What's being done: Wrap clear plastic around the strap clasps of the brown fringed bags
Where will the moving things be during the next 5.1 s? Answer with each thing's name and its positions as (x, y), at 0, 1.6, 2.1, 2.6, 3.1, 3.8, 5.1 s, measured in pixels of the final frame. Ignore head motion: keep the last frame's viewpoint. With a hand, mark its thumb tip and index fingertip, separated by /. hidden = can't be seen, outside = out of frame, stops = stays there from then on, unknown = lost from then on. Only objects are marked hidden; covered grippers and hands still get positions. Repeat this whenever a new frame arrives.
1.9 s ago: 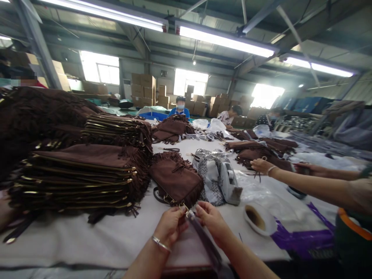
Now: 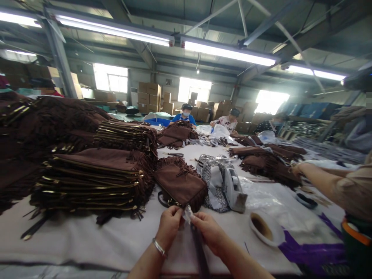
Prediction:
long clear plastic sleeve: (196, 242) (200, 274) outside (202, 273) (203, 278) outside (190, 259)
left hand: (184, 208)/(184, 214) (182, 194)/(181, 202) (182, 198)/(182, 206) (184, 215)/(189, 219) (176, 210)/(179, 209) (184, 207)/(182, 210) (186, 227)/(187, 233)
right hand: (189, 216)/(187, 222) outside (186, 239)/(187, 253) (187, 231)/(190, 242) (190, 238)/(189, 249) (190, 239)/(193, 250) (186, 259)/(182, 260)

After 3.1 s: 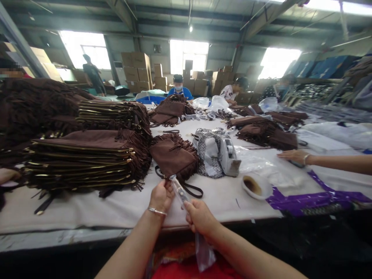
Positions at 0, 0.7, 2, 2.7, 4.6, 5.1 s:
long clear plastic sleeve: (196, 229) (198, 234) (184, 216) (180, 232) hidden hidden
left hand: (171, 180)/(173, 179) (179, 177)/(177, 179) (180, 193)/(182, 197) (172, 189)/(173, 194) unknown
right hand: (183, 201)/(184, 209) (183, 202)/(187, 210) (181, 217)/(177, 218) (196, 265)/(198, 275) (235, 150)/(235, 154) (237, 165)/(234, 166)

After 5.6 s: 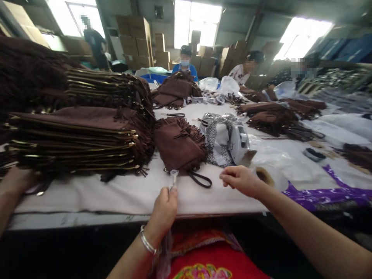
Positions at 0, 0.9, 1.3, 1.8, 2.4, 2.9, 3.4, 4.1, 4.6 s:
long clear plastic sleeve: (167, 232) (164, 194) (170, 191) (163, 242) (173, 236) (185, 234) (186, 235) (187, 234) (187, 232)
left hand: (173, 189)/(173, 197) (163, 204)/(163, 193) (168, 202)/(169, 196) (170, 193)/(173, 201) (178, 199)/(180, 210) (177, 194)/(181, 202) (180, 200)/(177, 207) (183, 199)/(181, 202) (178, 198)/(178, 204)
right hand: (223, 177)/(223, 182) (172, 193)/(173, 196) (177, 196)/(175, 199) (175, 199)/(174, 198) (174, 197)/(177, 204) (185, 197)/(181, 199) (183, 200)/(182, 202) (185, 199)/(184, 200) (181, 200)/(183, 203)

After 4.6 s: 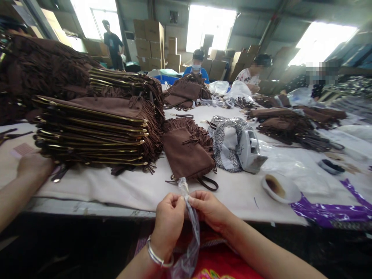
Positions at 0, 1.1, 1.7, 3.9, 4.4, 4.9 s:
long clear plastic sleeve: (193, 231) (192, 206) (199, 208) hidden hidden hidden
small clear plastic piece: hidden hidden hidden hidden (285, 166) (271, 188)
left hand: (186, 197)/(185, 202) (199, 208)/(198, 217) (216, 231)/(208, 239) unknown
right hand: (189, 198)/(190, 202) (191, 190)/(196, 201) (196, 181)/(200, 188) unknown

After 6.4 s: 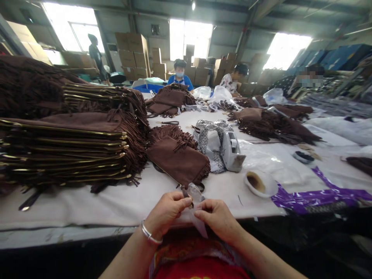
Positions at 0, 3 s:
small clear plastic piece: (196, 208) (173, 190)
left hand: (194, 198)/(188, 206) (179, 191)/(180, 200)
right hand: (196, 213)/(196, 216) (175, 194)/(172, 189)

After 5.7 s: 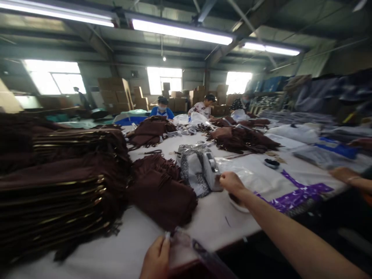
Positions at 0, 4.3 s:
right hand: (222, 181)/(219, 183) (170, 250)/(166, 257)

